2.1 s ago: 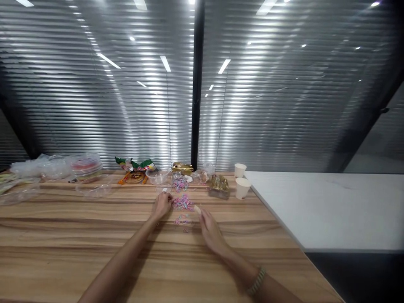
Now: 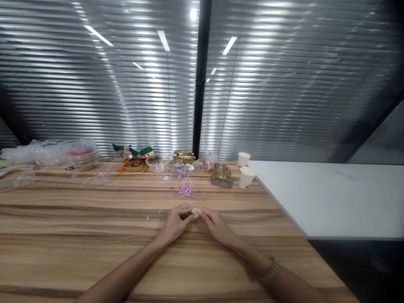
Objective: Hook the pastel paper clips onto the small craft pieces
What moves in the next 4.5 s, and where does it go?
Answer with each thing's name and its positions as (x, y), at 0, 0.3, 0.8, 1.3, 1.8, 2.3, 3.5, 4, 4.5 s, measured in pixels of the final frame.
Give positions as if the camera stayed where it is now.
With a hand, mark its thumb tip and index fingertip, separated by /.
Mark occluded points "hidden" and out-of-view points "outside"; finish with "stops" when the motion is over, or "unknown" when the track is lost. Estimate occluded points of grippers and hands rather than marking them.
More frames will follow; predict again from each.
small beige craft piece: (196, 212) (199, 205) (194, 214) (194, 214) (194, 213) (196, 215) (212, 203) (206, 209) (207, 210)
pink paper clip: hidden hidden hidden hidden hidden hidden (205, 205) (197, 208) (197, 211)
left hand: (198, 216)/(200, 215) (198, 214)/(201, 218) (191, 206)/(192, 216) (193, 206)/(192, 214) (191, 205)/(190, 213) (195, 213)/(198, 218) (177, 202)/(179, 195) (192, 207)/(192, 204) (197, 213)/(195, 209)
right hand: (199, 212)/(196, 222) (204, 204)/(205, 213) (199, 215)/(196, 223) (200, 217)/(196, 222) (198, 216)/(193, 220) (199, 217)/(192, 215) (209, 202)/(205, 207) (198, 212)/(197, 209) (198, 213)/(201, 218)

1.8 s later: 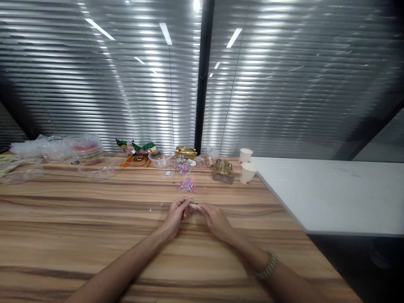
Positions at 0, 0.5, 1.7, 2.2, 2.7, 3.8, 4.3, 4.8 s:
small beige craft piece: (195, 206) (197, 208) (213, 196) (207, 202) (208, 204) (209, 203) (211, 202) (204, 201)
pink paper clip: hidden hidden (206, 198) (198, 202) (198, 204) (199, 205) (201, 208) (195, 206)
left hand: (192, 198)/(192, 206) (196, 206)/(199, 211) (179, 196)/(181, 189) (193, 200)/(193, 198) (198, 206)/(196, 202) (198, 206)/(198, 198) (201, 211)/(204, 211) (196, 205)/(196, 198)
right hand: (199, 209)/(194, 212) (200, 210)/(193, 208) (209, 196)/(206, 201) (199, 205)/(198, 202) (199, 206)/(201, 211) (200, 205)/(200, 207) (204, 203)/(203, 205) (202, 203)/(199, 204)

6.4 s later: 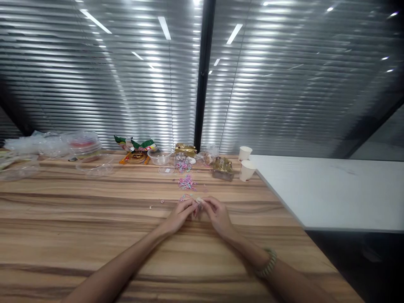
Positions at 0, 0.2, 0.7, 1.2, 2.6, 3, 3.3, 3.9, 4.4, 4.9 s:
left hand: (198, 205)/(197, 217) (195, 200)/(194, 209) (195, 200)/(196, 205) (184, 190)/(184, 184) (194, 202)/(194, 196) (196, 204)/(195, 197) (196, 204)/(199, 201) (195, 206)/(199, 206) (195, 203)/(198, 200) (194, 200)/(198, 202)
right hand: (203, 202)/(199, 203) (201, 208)/(194, 209) (204, 209)/(193, 206) (200, 207)/(195, 204) (205, 200)/(203, 197) (203, 202)/(200, 199) (203, 203)/(199, 200) (203, 202)/(200, 203) (203, 203)/(199, 200) (203, 201)/(206, 211)

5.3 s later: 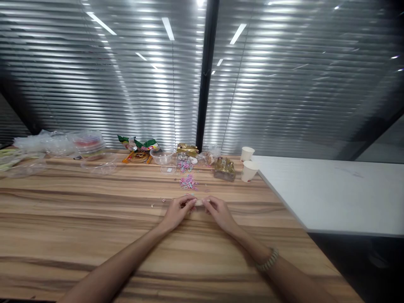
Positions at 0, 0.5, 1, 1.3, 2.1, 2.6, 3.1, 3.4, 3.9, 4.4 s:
right hand: (204, 200)/(205, 210) (203, 202)/(201, 204) stops

